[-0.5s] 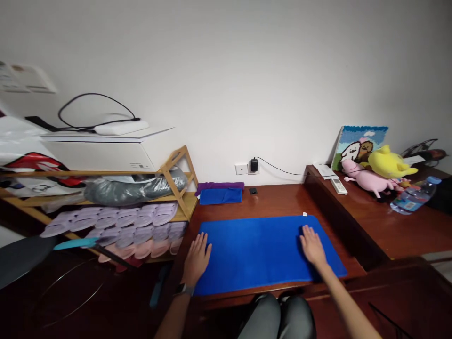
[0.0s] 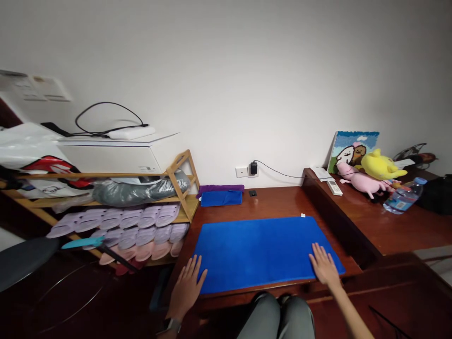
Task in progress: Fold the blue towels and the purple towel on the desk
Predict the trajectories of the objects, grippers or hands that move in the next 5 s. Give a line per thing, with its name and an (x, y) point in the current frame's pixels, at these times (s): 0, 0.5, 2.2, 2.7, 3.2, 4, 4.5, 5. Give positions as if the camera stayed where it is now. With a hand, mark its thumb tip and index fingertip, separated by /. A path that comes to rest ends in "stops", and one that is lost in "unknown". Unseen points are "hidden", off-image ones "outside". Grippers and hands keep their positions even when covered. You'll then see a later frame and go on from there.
blue towel: (260, 250) (260, 250) (258, 253) (246, 249) (222, 264) (220, 261) (216, 265) (208, 288)
left hand: (205, 270)/(203, 255) (254, 236)/(255, 225) unknown
right hand: (309, 256)/(310, 244) (265, 233)/(265, 224) (310, 211)/(311, 214) (281, 199)/(281, 203) unknown

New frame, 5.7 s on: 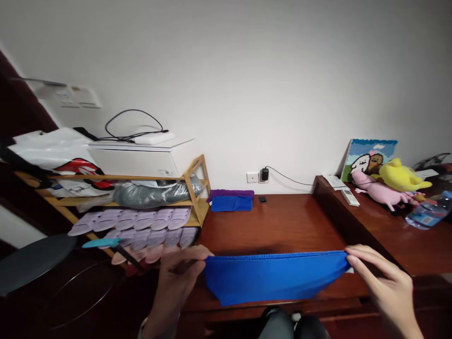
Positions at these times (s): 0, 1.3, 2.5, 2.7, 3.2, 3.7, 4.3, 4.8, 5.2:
blue towel: (272, 277) (265, 258) stops
right hand: (346, 256)/(344, 253) (273, 226)/(274, 218) (269, 255)/(268, 242) (283, 249)/(284, 239) (278, 270)/(278, 256) (282, 270)/(285, 256) (279, 260)/(281, 248) (260, 228)/(262, 220) (262, 228)/(263, 220)

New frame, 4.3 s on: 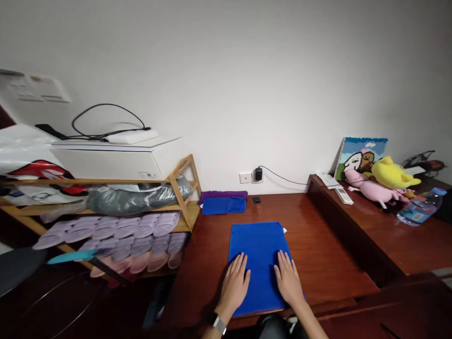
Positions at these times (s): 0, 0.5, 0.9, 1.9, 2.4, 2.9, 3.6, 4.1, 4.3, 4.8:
left hand: (248, 269)/(247, 254) (252, 232)/(253, 222) (252, 232)/(252, 221) (253, 230)/(255, 220) (241, 233)/(240, 224) (222, 257)/(222, 245) (252, 236)/(253, 226) (246, 232)/(244, 222) (244, 231)/(241, 222) (252, 242)/(252, 232)
right hand: (274, 264)/(276, 251) (254, 230)/(255, 222) (255, 230)/(257, 222) (257, 227)/(258, 219) (275, 229)/(277, 221) (299, 251)/(299, 242) (264, 233)/(263, 224) (271, 229)/(273, 220) (273, 228)/(276, 220) (260, 240)/(260, 230)

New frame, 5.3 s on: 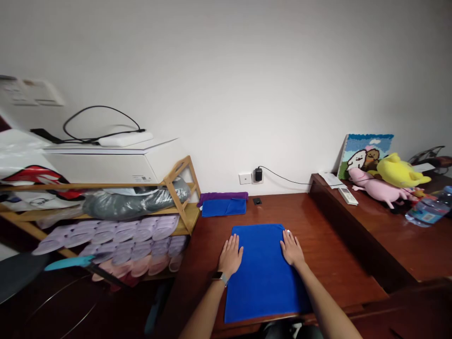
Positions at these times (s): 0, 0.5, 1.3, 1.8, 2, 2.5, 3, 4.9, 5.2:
left hand: (241, 246)/(239, 235) (253, 233)/(254, 224) (254, 233)/(253, 223) (245, 252)/(244, 239) (242, 253)/(241, 240) (252, 278)/(252, 262) (229, 288)/(228, 269) unknown
right hand: (281, 241)/(283, 232) (256, 232)/(257, 223) (273, 229)/(276, 221) (272, 246)/(273, 235) (284, 246)/(285, 235) (273, 277)/(273, 261) (294, 274)/(293, 261) unknown

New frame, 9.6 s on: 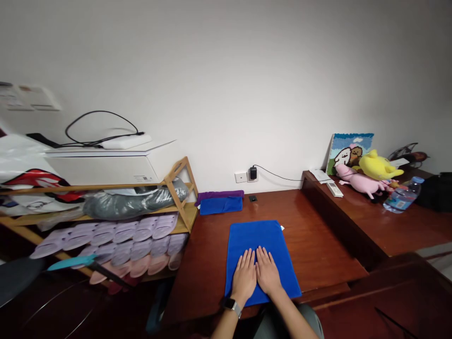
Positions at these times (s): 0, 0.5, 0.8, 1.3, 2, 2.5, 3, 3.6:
left hand: (254, 264)/(255, 250) (236, 266)/(234, 253) (243, 262)/(240, 246) (252, 233)/(253, 225) (254, 246)/(255, 235) (252, 262)/(251, 247) (245, 236)/(244, 226) (209, 258)/(208, 248)
right hand: (258, 262)/(256, 248) (275, 258)/(277, 246) (273, 257)/(275, 244) (255, 230)/(256, 223) (260, 245)/(260, 234) (262, 254)/(263, 242) (260, 232)/(261, 223) (291, 250)/(292, 240)

